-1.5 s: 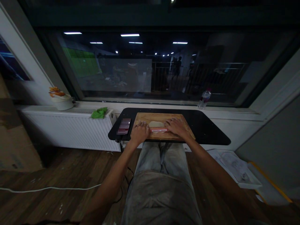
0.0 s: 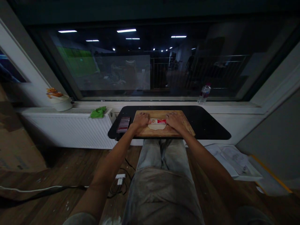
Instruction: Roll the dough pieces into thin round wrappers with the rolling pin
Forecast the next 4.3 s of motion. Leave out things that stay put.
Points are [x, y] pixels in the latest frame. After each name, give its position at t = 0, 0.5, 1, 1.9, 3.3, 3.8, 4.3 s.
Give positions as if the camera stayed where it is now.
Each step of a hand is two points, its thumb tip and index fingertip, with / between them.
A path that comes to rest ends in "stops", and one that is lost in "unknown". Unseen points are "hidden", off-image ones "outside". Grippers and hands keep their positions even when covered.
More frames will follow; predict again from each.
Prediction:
left hand: [146, 122]/[149, 118] [147, 121]/[147, 121] [147, 124]/[146, 125] [147, 121]/[148, 121] [147, 119]/[146, 121] unknown
right hand: [167, 115]/[167, 117] [166, 118]/[168, 120] [167, 122]/[169, 121] [166, 118]/[165, 119] [168, 120]/[169, 122] [168, 124]/[169, 121] [168, 124]/[168, 123]

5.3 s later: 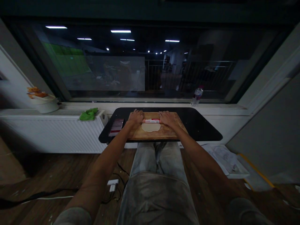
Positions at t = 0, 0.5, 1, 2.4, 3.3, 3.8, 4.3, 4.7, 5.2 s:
wooden rolling pin with red label: [151, 121] [152, 120] [152, 123] [154, 128] [151, 121] stops
right hand: [159, 114]/[159, 114] [159, 115]/[158, 113] [160, 118]/[159, 118] [164, 128]/[159, 124] [157, 117]/[156, 116] unknown

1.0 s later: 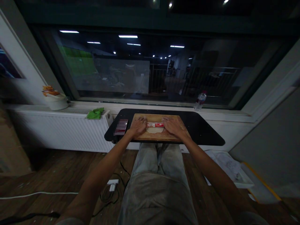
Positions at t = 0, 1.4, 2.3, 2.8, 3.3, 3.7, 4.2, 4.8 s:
right hand: [163, 121]/[163, 120] [167, 130]/[162, 127] [161, 120]/[160, 119] unknown

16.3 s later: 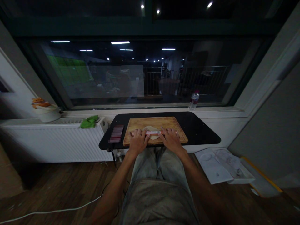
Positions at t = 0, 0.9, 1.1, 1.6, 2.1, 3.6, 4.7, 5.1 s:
wooden rolling pin with red label: [154, 133] [152, 125] [153, 126] [153, 129] [153, 132] [151, 125] [151, 133] [151, 135]
left hand: [148, 134]/[146, 129] [149, 126]/[146, 123] [149, 127]/[146, 124] [147, 132]/[146, 127] [148, 136]/[146, 129] [145, 124]/[145, 124] [143, 135]/[143, 131] [143, 138]/[142, 132]
right hand: [160, 134]/[161, 127] [157, 124]/[157, 123] [157, 126]/[158, 123] [158, 131]/[159, 126] [159, 135]/[159, 128] [158, 123]/[157, 122] [161, 135]/[159, 130] [160, 137]/[159, 130]

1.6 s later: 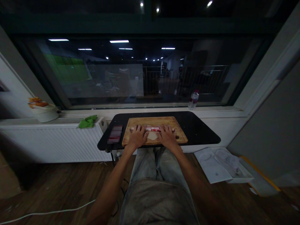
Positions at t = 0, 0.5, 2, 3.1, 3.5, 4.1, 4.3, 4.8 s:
wooden rolling pin with red label: [152, 129] [152, 132] [150, 125] [151, 133] [150, 135] [149, 129] [149, 127] [149, 125]
left hand: [147, 132]/[145, 127] [147, 136]/[145, 129] [144, 124]/[144, 124] [142, 135]/[142, 131] [142, 138]/[142, 132] [142, 129]/[141, 125] [142, 126]/[141, 122] [143, 123]/[143, 124]
right hand: [157, 132]/[158, 126] [158, 135]/[159, 128] [157, 123]/[156, 122] [161, 135]/[158, 130] [159, 138]/[158, 130] [157, 127]/[156, 124] [156, 125]/[155, 123] [156, 123]/[155, 124]

